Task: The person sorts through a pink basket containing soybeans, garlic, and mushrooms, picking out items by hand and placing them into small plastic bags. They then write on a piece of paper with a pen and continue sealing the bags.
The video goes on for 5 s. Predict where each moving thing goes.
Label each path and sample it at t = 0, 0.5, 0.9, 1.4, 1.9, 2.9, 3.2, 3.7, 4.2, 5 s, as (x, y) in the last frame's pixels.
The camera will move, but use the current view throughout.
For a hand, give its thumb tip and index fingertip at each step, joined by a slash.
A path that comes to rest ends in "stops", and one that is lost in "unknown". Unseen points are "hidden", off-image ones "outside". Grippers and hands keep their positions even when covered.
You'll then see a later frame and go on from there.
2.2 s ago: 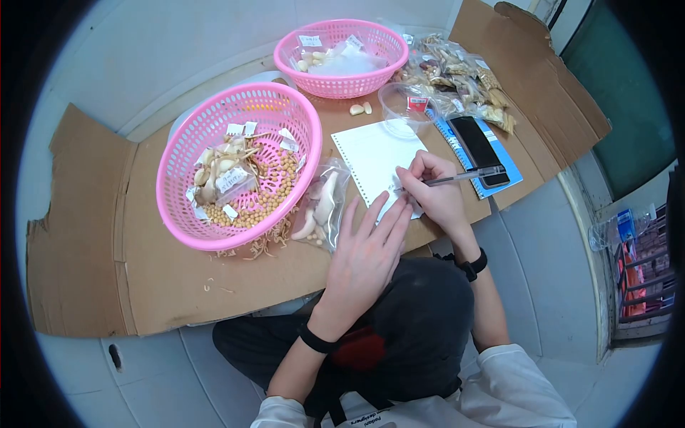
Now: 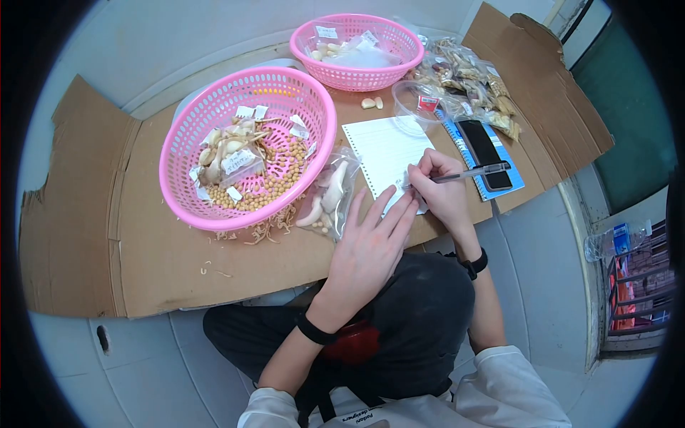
small white paper slip: (406, 181) (406, 181) (406, 181) (406, 181) (406, 181) (406, 181) (406, 181) (410, 184) (400, 158) (454, 256)
clear pen with black grip: (462, 175) (462, 176) (463, 175) (464, 174) (463, 173) (508, 189) (465, 159) (444, 172) stops
zip bag of mushrooms and soybeans: (330, 196) (330, 196) (330, 196) (330, 196) (330, 196) (330, 196) (330, 196) (330, 196) (330, 196) (409, 216)
right hand: (407, 166)/(420, 181) (410, 165)/(422, 180) (412, 165)/(425, 179) (413, 166)/(428, 178) (411, 167)/(426, 180) (473, 144)/(462, 152) (468, 173)/(477, 195) (408, 171)/(421, 173) (406, 151)/(405, 157) (479, 246)/(483, 239)

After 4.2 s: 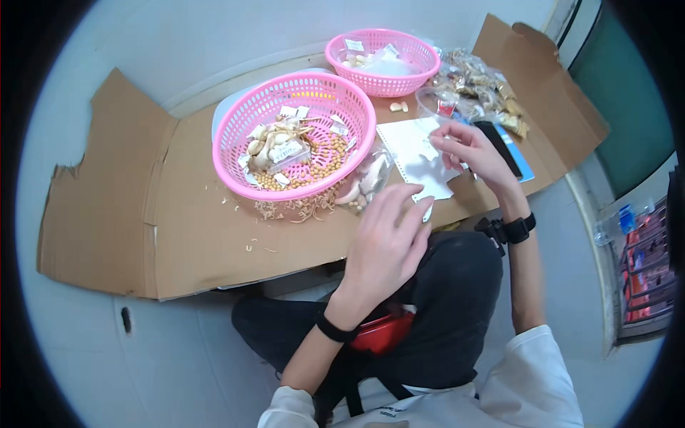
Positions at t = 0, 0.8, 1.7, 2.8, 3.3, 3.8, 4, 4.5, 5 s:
small white paper slip: (427, 149) (470, 204) (402, 350) (400, 350) (396, 343) (400, 342) (404, 342) (398, 347) (395, 353)
zip bag of mushrooms and soybeans: (365, 181) (440, 180) (403, 345) (405, 341) (397, 342) (399, 342) (402, 343) (398, 345) (392, 350)
left hand: (423, 230)/(432, 202) (383, 251)/(363, 210) (389, 346)/(415, 332) (378, 338)/(414, 332) (370, 323)/(402, 327) (381, 326)/(390, 325) (386, 325)/(394, 323) (389, 332)/(388, 333) (386, 337)/(387, 334)
right hand: (432, 142)/(431, 148) (495, 188)/(498, 186) (413, 341)/(412, 333) (412, 358)/(399, 340) (403, 335)/(410, 329) (403, 328)/(408, 327) (406, 328)/(411, 327) (401, 337)/(404, 333) (397, 341)/(401, 338)

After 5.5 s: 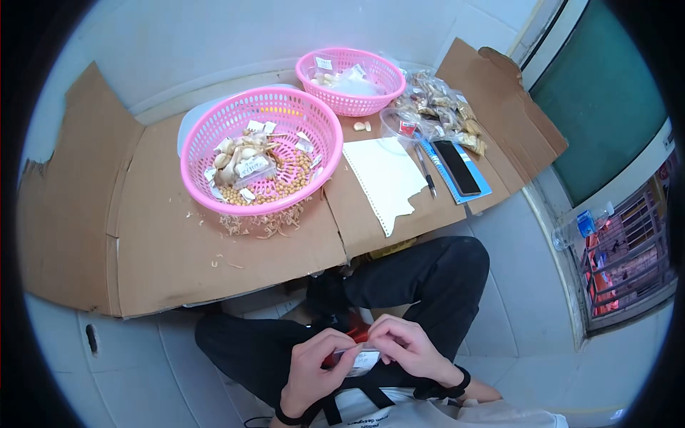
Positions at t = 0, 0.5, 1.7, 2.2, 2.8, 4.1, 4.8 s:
small white paper slip: (364, 362) (380, 340) hidden hidden hidden hidden hidden
zip bag of mushrooms and soybeans: (360, 360) (372, 333) (445, 112) (441, 111) hidden hidden hidden
left hand: (356, 348)/(351, 347) (330, 324)/(335, 288) (169, 106)/(180, 112) (163, 111)/(172, 112) (147, 113)/(157, 111) (154, 111)/(166, 109) (165, 113)/(176, 112)
right hand: (368, 350)/(365, 339) (386, 357)/(374, 332) (459, 97)/(458, 101) (457, 100)/(460, 100) (517, 111)/(515, 111) (406, 364)/(397, 358) (451, 387)/(450, 382)

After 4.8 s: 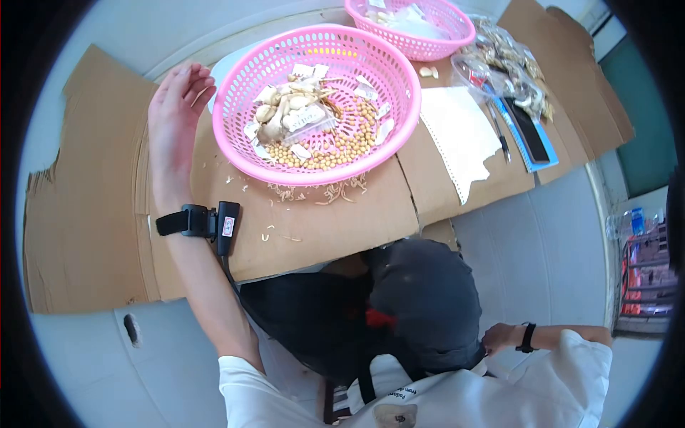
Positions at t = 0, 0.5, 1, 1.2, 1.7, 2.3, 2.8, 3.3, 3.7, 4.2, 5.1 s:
empty clear zip bag: hidden hidden hidden hidden (433, 27) (433, 27) (426, 20) (323, 50) (286, 99) (277, 38) (236, 56)
left hand: (184, 69)/(198, 66) (179, 72)/(193, 73) (185, 72)/(198, 75) (185, 71)/(198, 75) (187, 70)/(199, 75) (187, 70)/(201, 76) (187, 70)/(200, 76) (185, 70)/(201, 63) (267, 88)/(245, 46) (220, 63)/(211, 43) (274, 57)/(242, 35)
right hand: (487, 357)/(486, 350) (515, 309)/(508, 292) (441, 18)/(444, 16) (414, 34)/(417, 26) (408, 32)/(416, 29) (424, 13)/(425, 20) (424, 1)/(419, 7) (329, 38)/(316, 46) (290, 76)/(291, 87) (310, 22)/(298, 34) (315, 107)/(298, 84)

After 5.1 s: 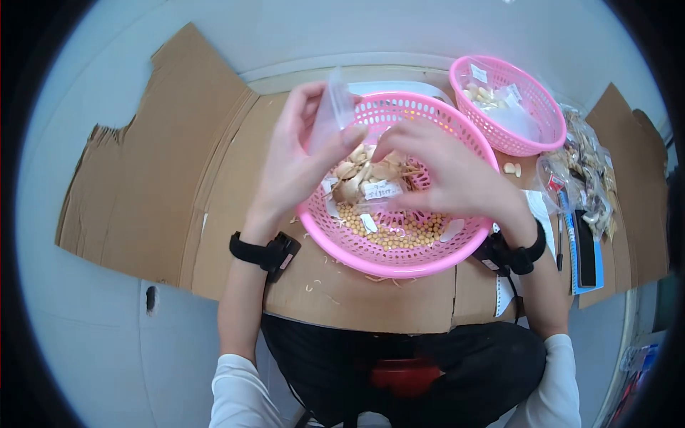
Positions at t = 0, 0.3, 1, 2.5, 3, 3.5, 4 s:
empty clear zip bag: (332, 116) (343, 123) (367, 157) (357, 141) (357, 145) (359, 149) (358, 155)
labeled zip bag of garlic: (377, 181) (419, 169) (424, 194) (456, 96) (522, 85) (505, 95) (476, 113)
left hand: (369, 135)/(342, 89) (380, 145)/(348, 97) (387, 195)/(380, 105) (384, 178)/(361, 99) (381, 180)/(361, 99) (383, 184)/(370, 102) (387, 189)/(379, 110)
right hand: (396, 189)/(386, 160) (420, 186)/(421, 169) (394, 142)/(399, 156) (444, 91)/(474, 89) (507, 72)/(538, 75) (436, 96)/(435, 100) (398, 181)/(358, 166)

